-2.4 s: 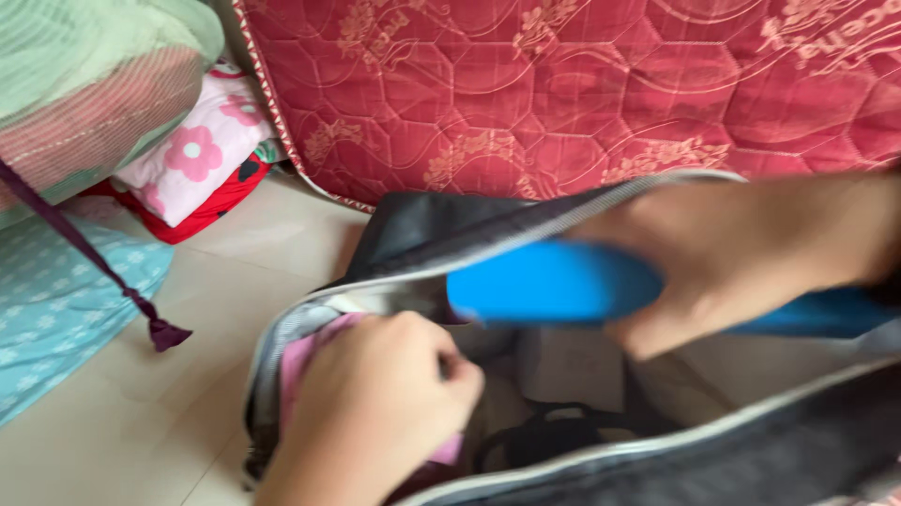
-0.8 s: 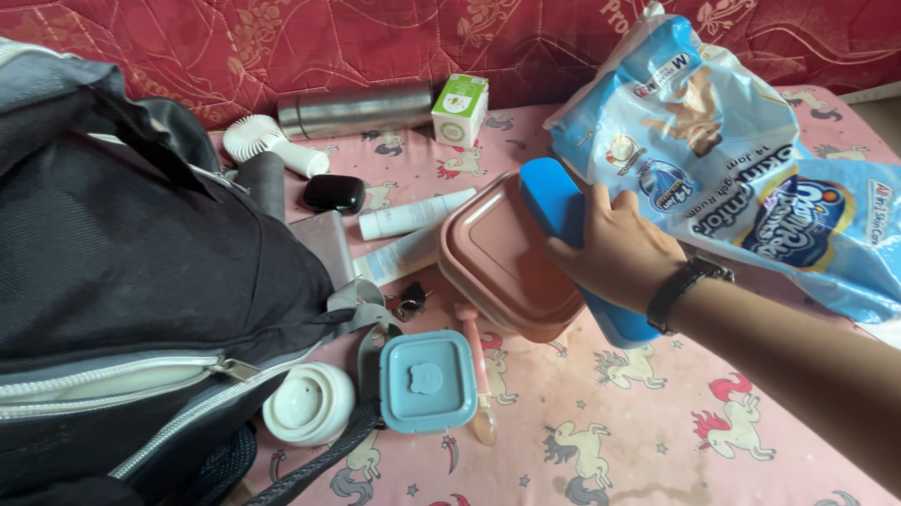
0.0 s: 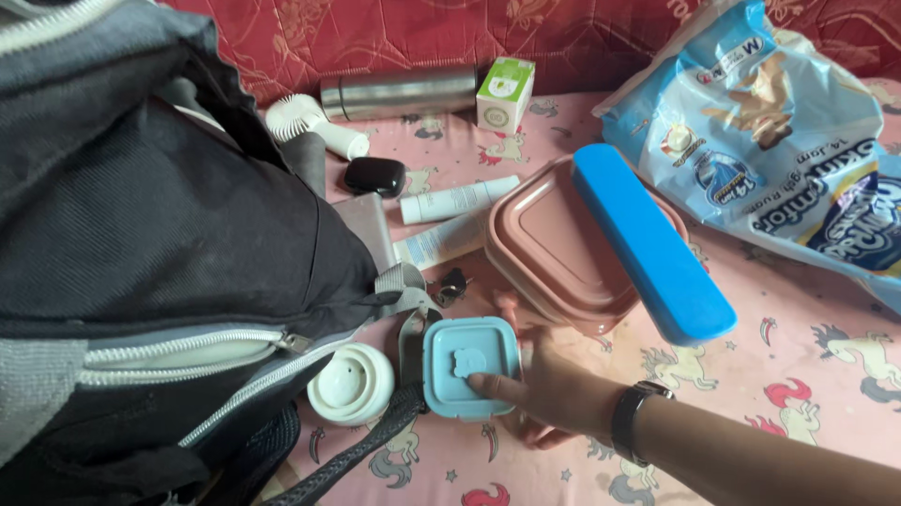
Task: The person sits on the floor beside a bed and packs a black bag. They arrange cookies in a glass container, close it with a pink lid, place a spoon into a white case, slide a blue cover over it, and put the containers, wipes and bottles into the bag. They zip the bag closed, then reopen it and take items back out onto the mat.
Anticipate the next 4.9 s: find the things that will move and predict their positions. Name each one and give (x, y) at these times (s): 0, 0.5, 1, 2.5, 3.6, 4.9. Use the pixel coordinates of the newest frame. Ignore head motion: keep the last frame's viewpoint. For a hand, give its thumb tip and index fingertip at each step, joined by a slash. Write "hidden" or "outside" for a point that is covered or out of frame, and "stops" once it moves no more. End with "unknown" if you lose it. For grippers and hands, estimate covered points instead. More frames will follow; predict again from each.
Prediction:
small square container with light blue lid: (470, 367) (462, 387) (559, 238) (158, 277) (113, 307) (94, 309)
black backpack: (169, 260) (140, 266) (56, 292) outside (46, 349) (31, 380)
left hand: (187, 326)/(171, 224) (165, 327)/(149, 228) outside outside (2, 408)/outside (42, 451)/outside
right hand: (476, 383)/(527, 352) (463, 398)/(502, 376) (571, 211)/(545, 196) (131, 231)/(168, 230) (144, 272)/(148, 208) (92, 276)/(122, 262)

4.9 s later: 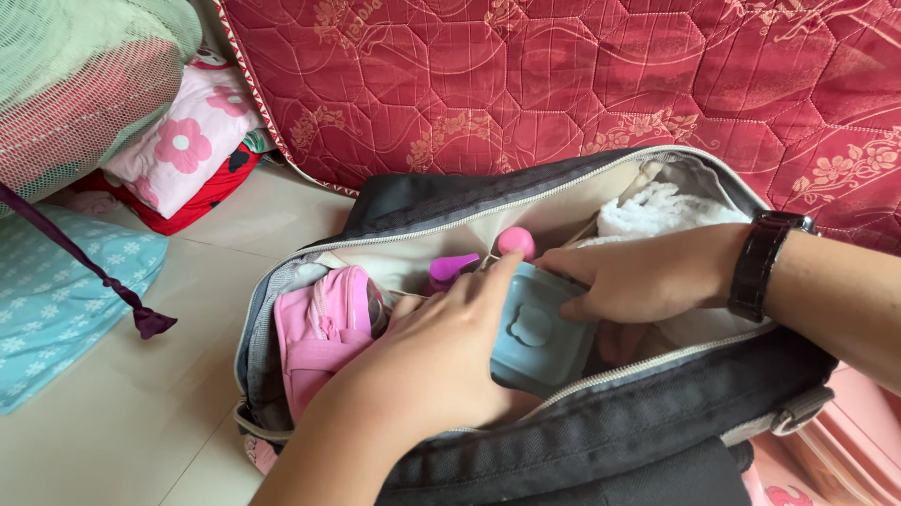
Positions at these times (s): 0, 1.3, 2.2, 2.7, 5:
small square container with light blue lid: (535, 330) (568, 359) (551, 288) stops
black backpack: (535, 365) (537, 356) (525, 357) (515, 354) hidden
crumpled white cloth: (662, 216) (662, 216) (672, 221) hidden (619, 226)
left hand: (535, 413)/(507, 241) (471, 384)/(507, 254) (514, 302)/(457, 214) (492, 305)/(476, 273) unknown
right hand: (550, 310)/(535, 303) (574, 325)/(545, 294) (607, 348)/(551, 278) (584, 304)/(585, 290) (594, 392)/(544, 340)

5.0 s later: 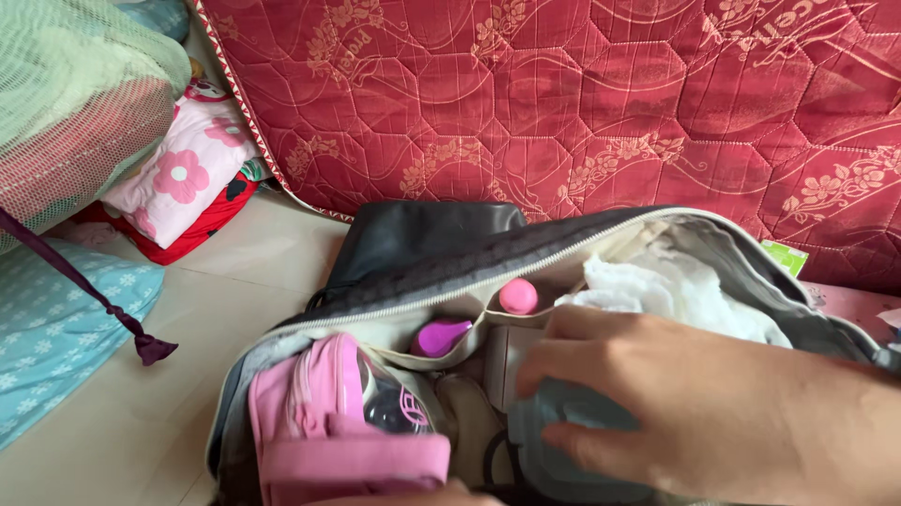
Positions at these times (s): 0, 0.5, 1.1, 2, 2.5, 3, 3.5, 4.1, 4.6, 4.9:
black backpack: hidden (510, 365) (506, 385) (517, 374) (521, 364) (543, 366) (529, 364) (529, 364) (527, 366) (469, 374)
pink bottle with strap: (338, 415) (338, 415) (321, 345) (318, 332) (323, 337) (315, 342) stops
right hand: (569, 429)/(520, 373) (571, 379)/(548, 326) (566, 339)/(558, 186) (579, 332)/(571, 220) (623, 316)/(586, 175) (702, 247)/(703, 273) (710, 245)/(704, 289) (693, 245)/(701, 267) (705, 235)/(714, 235) (769, 193)/(750, 198)

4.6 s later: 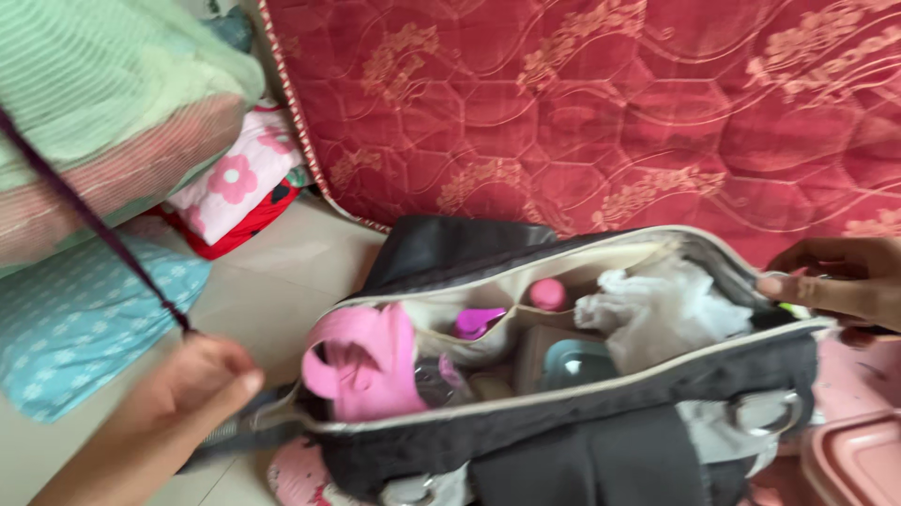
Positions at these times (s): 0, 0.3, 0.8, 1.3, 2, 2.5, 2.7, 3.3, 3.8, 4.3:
black backpack: (563, 401) (508, 406) (510, 387) (515, 386) (512, 383) (577, 383) (584, 392) (593, 370) (584, 377) (551, 364)
pink bottle with strap: (377, 368) (377, 368) (377, 368) (377, 368) (377, 368) (377, 368) (377, 368) (403, 359) (383, 367) (383, 367)
left hand: (257, 375)/(252, 363) (806, 314)/(803, 280) outside/(860, 261) outside/(820, 260) (774, 227)/(729, 189) (588, 274)/(576, 246) (462, 330)/(454, 312) (383, 386)/(373, 362) (439, 443)/(380, 381) (354, 350)/(363, 322)
right hand: (762, 284)/(771, 284) (840, 250)/(817, 253) outside/(856, 197) (892, 217)/(837, 171) (866, 222)/(838, 174) (809, 234)/(788, 240) (789, 230)/(771, 242) (750, 259)/(738, 257) (731, 266)/(719, 254) (531, 358)/(505, 294)

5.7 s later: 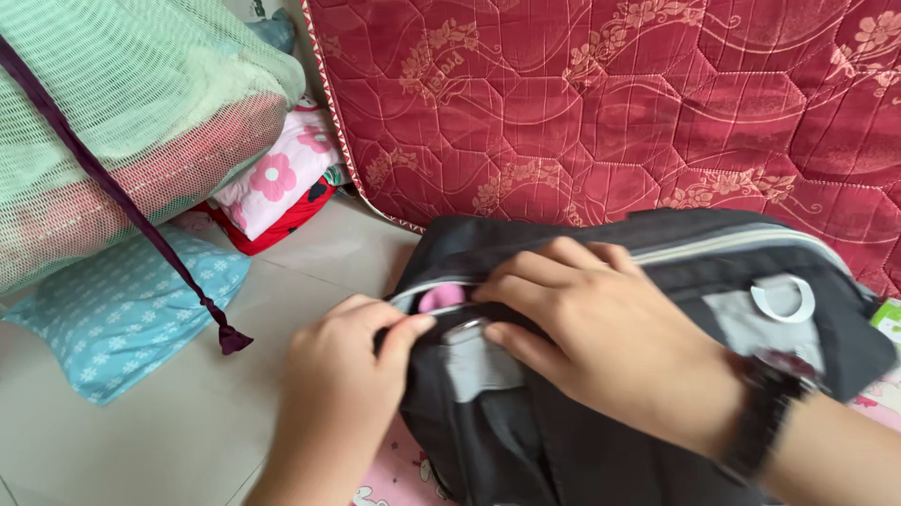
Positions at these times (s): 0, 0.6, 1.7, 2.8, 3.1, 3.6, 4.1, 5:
black backpack: (626, 372) (623, 381) (618, 382) (598, 351) (596, 349) (588, 351) (598, 356) (541, 353)
left hand: (419, 312)/(405, 313) (490, 298)/(431, 287) (445, 331)/(458, 327) (483, 286)/(464, 304) (457, 287)/(438, 302) (395, 396)/(395, 413) (477, 258)/(436, 226) (448, 263)/(433, 245)
right hand: (499, 341)/(488, 300) (545, 301)/(550, 271) (474, 321)/(511, 286) (519, 304)/(509, 254) (528, 288)/(512, 259) (553, 256)/(544, 234) (544, 262)/(556, 236) (488, 244)/(507, 226)

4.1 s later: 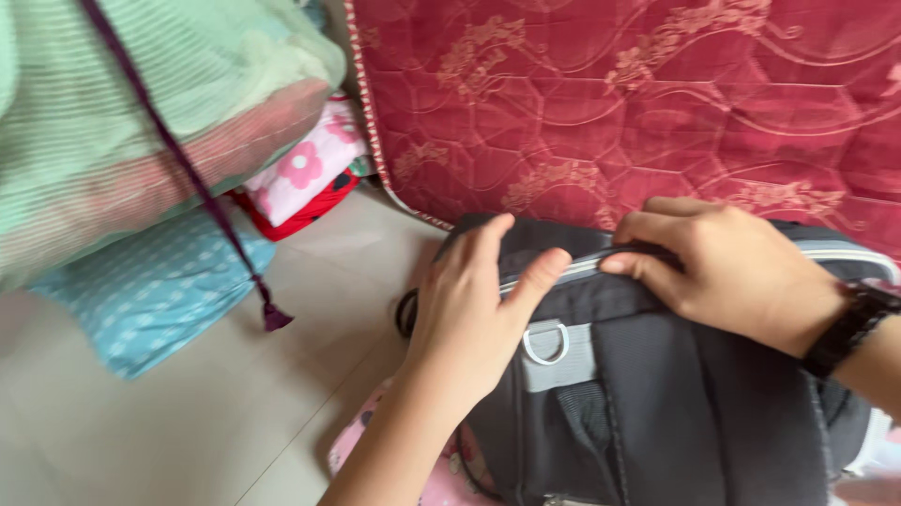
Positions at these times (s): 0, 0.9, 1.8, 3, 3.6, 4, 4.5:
black backpack: (662, 365) (598, 358) (663, 375) (861, 436) (748, 443) (698, 456) (676, 444)
left hand: (545, 261)/(497, 225) (507, 263)/(483, 244) (567, 281)/(502, 274) outside/(799, 389) (709, 439)/(690, 392) (579, 377)/(540, 281) (558, 313)/(505, 296)
right hand: (606, 268)/(617, 243) (549, 246)/(566, 229) (600, 251)/(609, 235) (832, 333)/(827, 323) (722, 326)/(661, 286) (687, 348)/(588, 321) (708, 365)/(734, 268)

